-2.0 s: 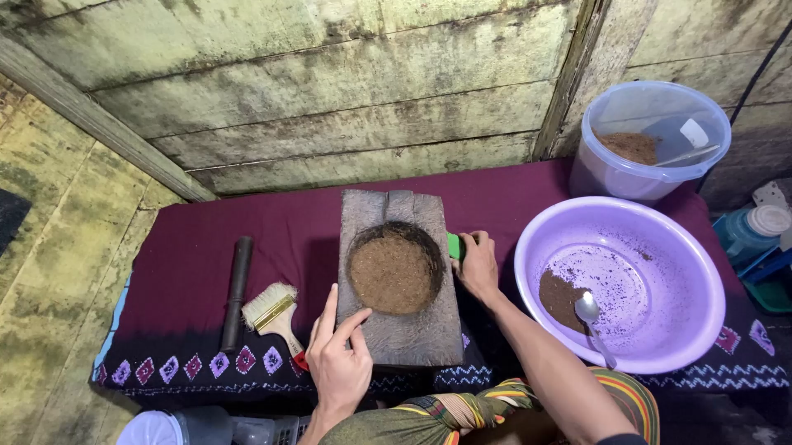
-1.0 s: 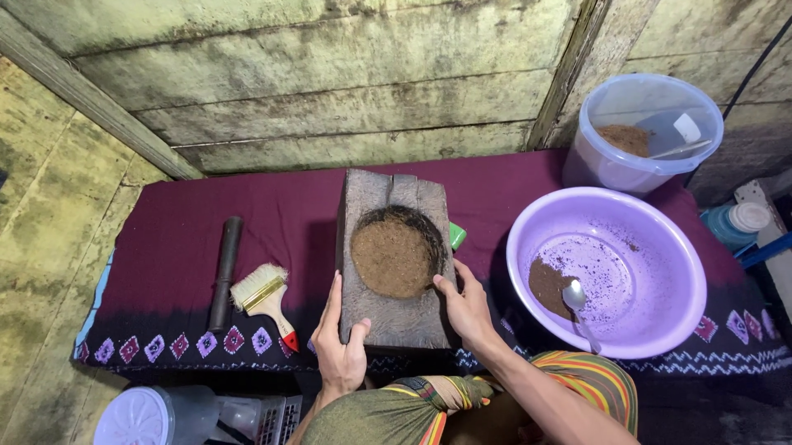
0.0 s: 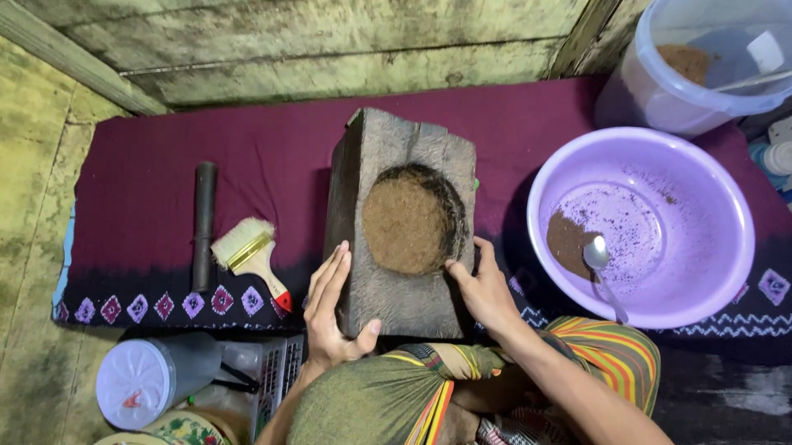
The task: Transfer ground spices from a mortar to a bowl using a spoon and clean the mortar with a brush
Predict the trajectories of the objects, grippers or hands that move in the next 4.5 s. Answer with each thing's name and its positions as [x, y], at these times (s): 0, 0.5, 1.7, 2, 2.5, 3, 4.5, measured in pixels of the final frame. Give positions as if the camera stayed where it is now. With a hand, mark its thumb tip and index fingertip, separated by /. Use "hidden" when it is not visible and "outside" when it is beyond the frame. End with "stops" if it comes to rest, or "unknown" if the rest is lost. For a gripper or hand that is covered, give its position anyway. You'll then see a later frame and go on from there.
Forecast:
wooden block mortar: [405, 227] [408, 235] [399, 242] [398, 241] [403, 238] [405, 239] [418, 244]
small green block: [476, 184] [476, 184] [476, 187] [474, 193] [468, 191] [472, 193] [357, 130]
left hand: [377, 322]/[348, 255] [366, 331]/[343, 260] [341, 329]/[327, 268] [339, 329]/[323, 267] [343, 327]/[327, 265] [345, 326]/[331, 267] [397, 368]/[371, 273]
right hand: [453, 267]/[471, 241] [455, 276]/[460, 259] [490, 198]/[486, 173] [486, 182]/[481, 190] [472, 201]/[474, 174] [481, 205]/[477, 174] [466, 252]/[490, 213]

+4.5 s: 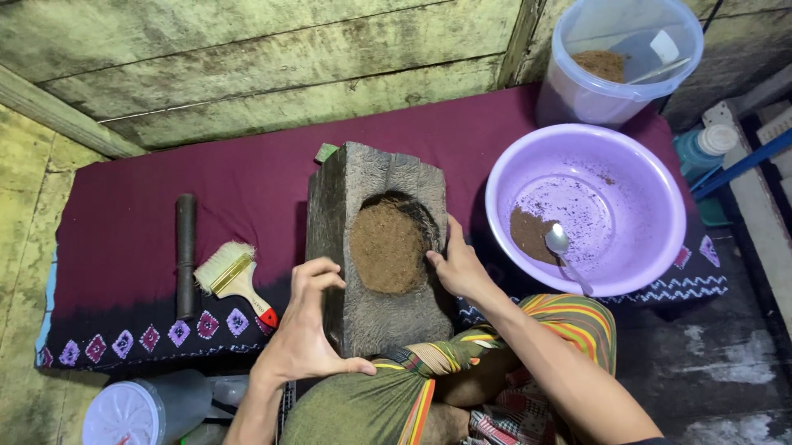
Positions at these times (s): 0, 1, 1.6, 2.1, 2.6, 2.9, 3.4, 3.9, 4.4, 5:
wooden block mortar: [384, 251] [380, 259] [375, 257] [384, 253] [383, 247] [378, 247] [365, 255] stops
purple plastic bowl: [585, 210] [582, 208] [546, 231] [537, 234] stops
metal spoon: [564, 255] [564, 255] [564, 255] [564, 255] [538, 273] [566, 250] [433, 201] [385, 205] [377, 223] [378, 216]
left hand: [376, 370]/[341, 282] [362, 243]/[336, 199] [346, 242]/[337, 198] [352, 239]/[340, 200] [354, 233]/[340, 203] [342, 235]/[336, 209] [337, 190]/[328, 177] [326, 187]/[316, 163] [327, 189]/[319, 165] [317, 187]/[320, 163]
right hand: [431, 254]/[449, 215] [624, 277]/[622, 273] [614, 279]/[613, 277] [607, 255]/[656, 231] [554, 291]/[561, 282] [594, 264]/[598, 256] [472, 221]/[459, 203] [402, 222]/[397, 214] [397, 227]/[389, 227] [395, 227]/[393, 227]

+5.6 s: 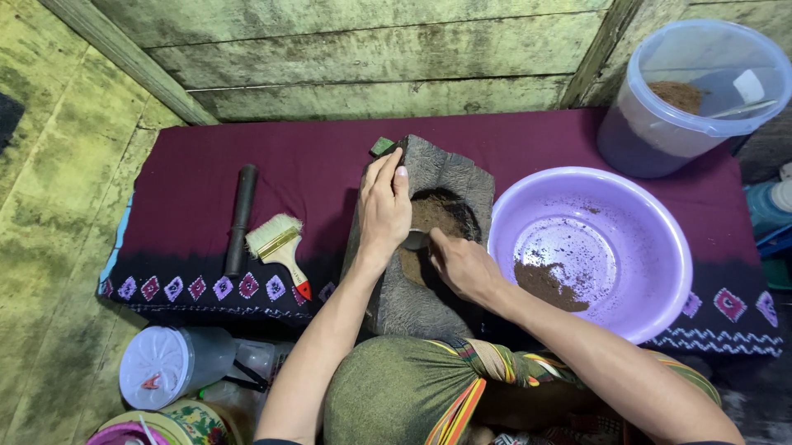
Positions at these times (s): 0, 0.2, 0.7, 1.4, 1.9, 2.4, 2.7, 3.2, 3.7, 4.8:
wooden block mortar: [421, 239] [419, 239] [432, 242] [429, 242] [436, 245] [432, 239] [437, 239] [442, 242] [444, 241] [454, 242]
metal spoon: [424, 239] [430, 261] [436, 259] [446, 256] [455, 205] [436, 204] [428, 207] [436, 224] hidden [429, 218]
left hand: [400, 172]/[401, 149] [400, 173]/[399, 150] [432, 186]/[415, 152] [434, 186]/[418, 153] [432, 185]/[414, 152] [416, 172]/[406, 154] [419, 167]/[408, 152] [425, 170]/[412, 157] [423, 169]/[411, 157] [432, 207]/[416, 175]
right hand: [435, 260]/[438, 250] [453, 269]/[446, 257] [448, 231]/[451, 219] [453, 260]/[456, 257] [472, 229]/[464, 213] [449, 227]/[444, 208] [448, 224]/[440, 207] [452, 235]/[450, 220] [433, 224]/[440, 227] [439, 229]/[448, 230]

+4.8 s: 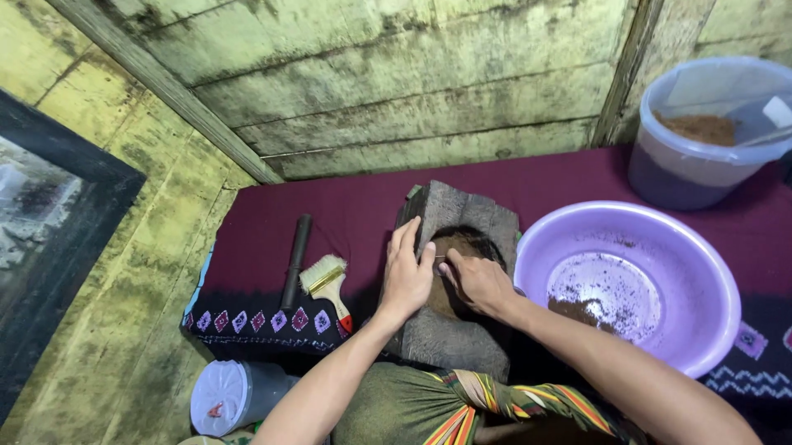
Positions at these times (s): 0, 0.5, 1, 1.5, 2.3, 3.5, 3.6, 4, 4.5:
metal spoon: [442, 258] [448, 248] [438, 288] [446, 252] [451, 253] [468, 255] [466, 252] [472, 248] [470, 257]
right hand: [447, 268]/[457, 269] [457, 250]/[464, 251] [452, 287]/[451, 283] [458, 258]/[460, 258] [473, 255]/[464, 248] [492, 255]/[480, 245] [494, 261]/[483, 250] [486, 257]/[483, 253] [490, 267]/[479, 263]

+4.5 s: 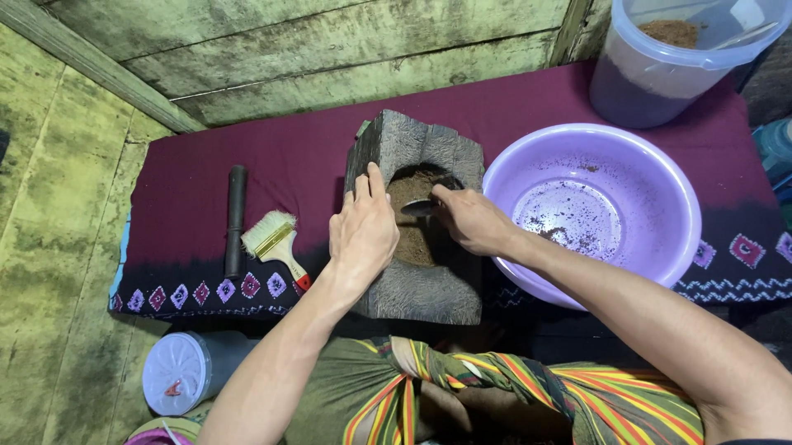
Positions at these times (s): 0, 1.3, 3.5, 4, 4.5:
wooden block mortar: [417, 218] [401, 230] [403, 222] stops
metal spoon: [428, 205] [432, 225] [477, 244] stops
left hand: [383, 199]/[371, 168] [418, 252]/[402, 223] unknown

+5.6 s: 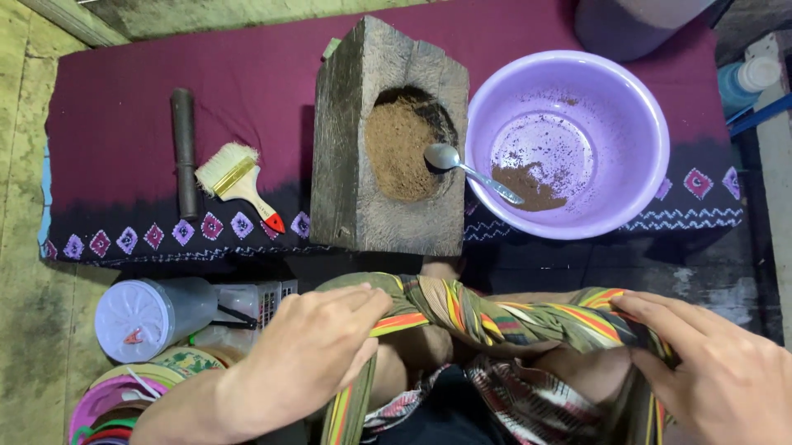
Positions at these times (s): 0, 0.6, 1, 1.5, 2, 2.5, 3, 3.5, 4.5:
wooden block mortar: [392, 141] [392, 141] [392, 141] [392, 141] [392, 141] [372, 142] [379, 152] [387, 154] [377, 155]
metal spoon: [468, 169] [468, 169] [468, 169] [468, 169] [468, 169] [431, 151] [394, 105] [376, 117] [366, 122]
left hand: [371, 335]/[374, 305] [342, 325]/[380, 308] [358, 311]/[371, 295] [366, 299]/[354, 273] [394, 290]/[392, 273] [351, 166]/[295, 104] [336, 132]/[319, 122] [349, 100]/[332, 129] [323, 76]/[308, 93]
right hand: [644, 358]/[625, 296] [648, 361]/[620, 306] [619, 346]/[600, 299] [586, 327]/[575, 294] [553, 333]/[567, 290] [452, 169]/[446, 154] [423, 123]/[413, 111] [390, 136]/[392, 126] [375, 132]/[382, 131]

